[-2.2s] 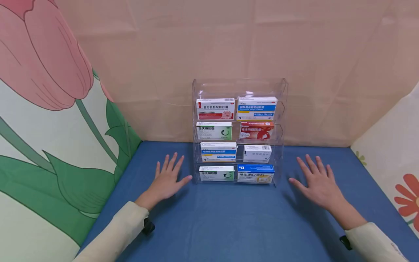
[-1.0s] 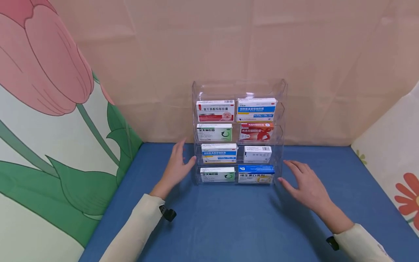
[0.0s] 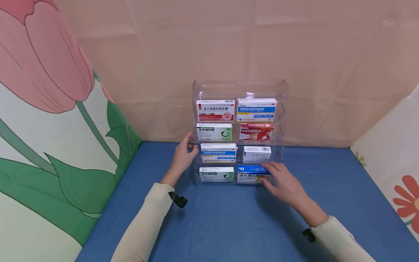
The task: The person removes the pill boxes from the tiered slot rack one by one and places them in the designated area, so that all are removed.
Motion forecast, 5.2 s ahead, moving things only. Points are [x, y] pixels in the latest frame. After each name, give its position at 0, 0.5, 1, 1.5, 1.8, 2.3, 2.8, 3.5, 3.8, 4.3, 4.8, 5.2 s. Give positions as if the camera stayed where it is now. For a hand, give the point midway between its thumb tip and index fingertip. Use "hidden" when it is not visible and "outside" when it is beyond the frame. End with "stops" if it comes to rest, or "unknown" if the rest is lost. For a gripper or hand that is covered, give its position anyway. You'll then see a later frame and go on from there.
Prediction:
blue, white and yellow vitamin D box: [255, 175] [256, 174] [255, 175] [258, 167] [265, 169] [280, 177] [294, 185] [307, 192] [307, 194] [304, 191] stops
right hand: [259, 173] [259, 172] [260, 170] [264, 163] [270, 162] [285, 168] [297, 175] [310, 181] [310, 182] [306, 179] [306, 175] [298, 171]

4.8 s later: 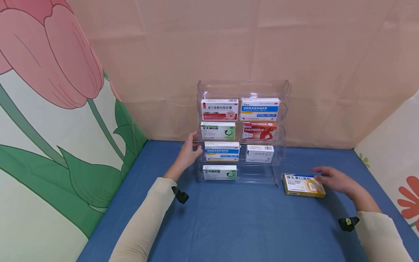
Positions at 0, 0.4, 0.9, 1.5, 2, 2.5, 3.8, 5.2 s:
white and green pill box: [220, 172] [220, 172] [220, 172] [220, 172] [220, 172] [220, 172] [221, 172] [259, 169]
right hand: [309, 175] [301, 170] [275, 170] [250, 168] [237, 168] [230, 168] [228, 168] [269, 167]

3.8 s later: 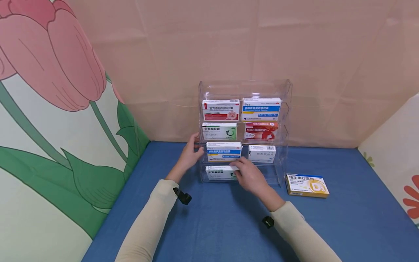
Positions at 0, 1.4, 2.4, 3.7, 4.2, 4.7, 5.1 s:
white and green pill box: [223, 172] [261, 170] [308, 180] [358, 192] [356, 192] [355, 191] [351, 190]
right hand: [229, 169] [272, 167] [319, 176] [371, 185] unknown

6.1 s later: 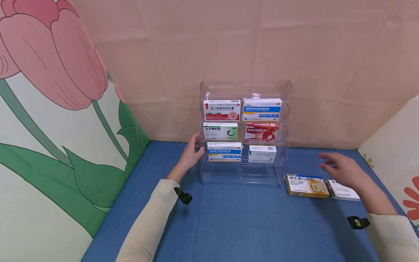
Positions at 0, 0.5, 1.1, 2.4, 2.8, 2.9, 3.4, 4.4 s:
small white pill box: [263, 154] [263, 154] [263, 154] [263, 154] [263, 154] [263, 154] [261, 155] [262, 145]
right hand: [316, 162] [300, 156] [283, 152] [262, 150] [260, 151] [260, 151] [260, 150] [264, 143]

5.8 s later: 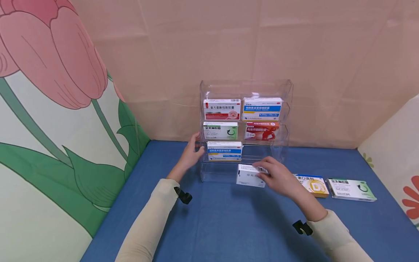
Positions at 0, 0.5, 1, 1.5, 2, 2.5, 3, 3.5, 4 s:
small white pill box: [252, 175] [236, 188] [225, 193] stops
right hand: [251, 171] [236, 182] [224, 187] [223, 187] [226, 182] [235, 160] [239, 150] [235, 146] [232, 146]

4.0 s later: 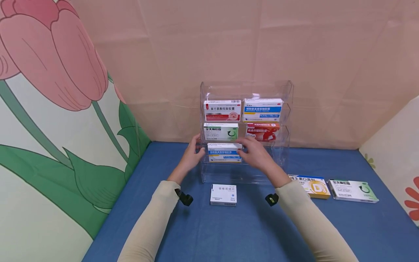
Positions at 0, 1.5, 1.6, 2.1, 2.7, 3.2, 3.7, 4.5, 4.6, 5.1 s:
white pill box with blue band: [225, 153] [238, 148] [240, 150] [249, 159] [259, 174] [264, 187] [267, 199] stops
right hand: [232, 147] [246, 144] [248, 145] [258, 154] [269, 170] [272, 180] [273, 190] [273, 190] [273, 189] [270, 174]

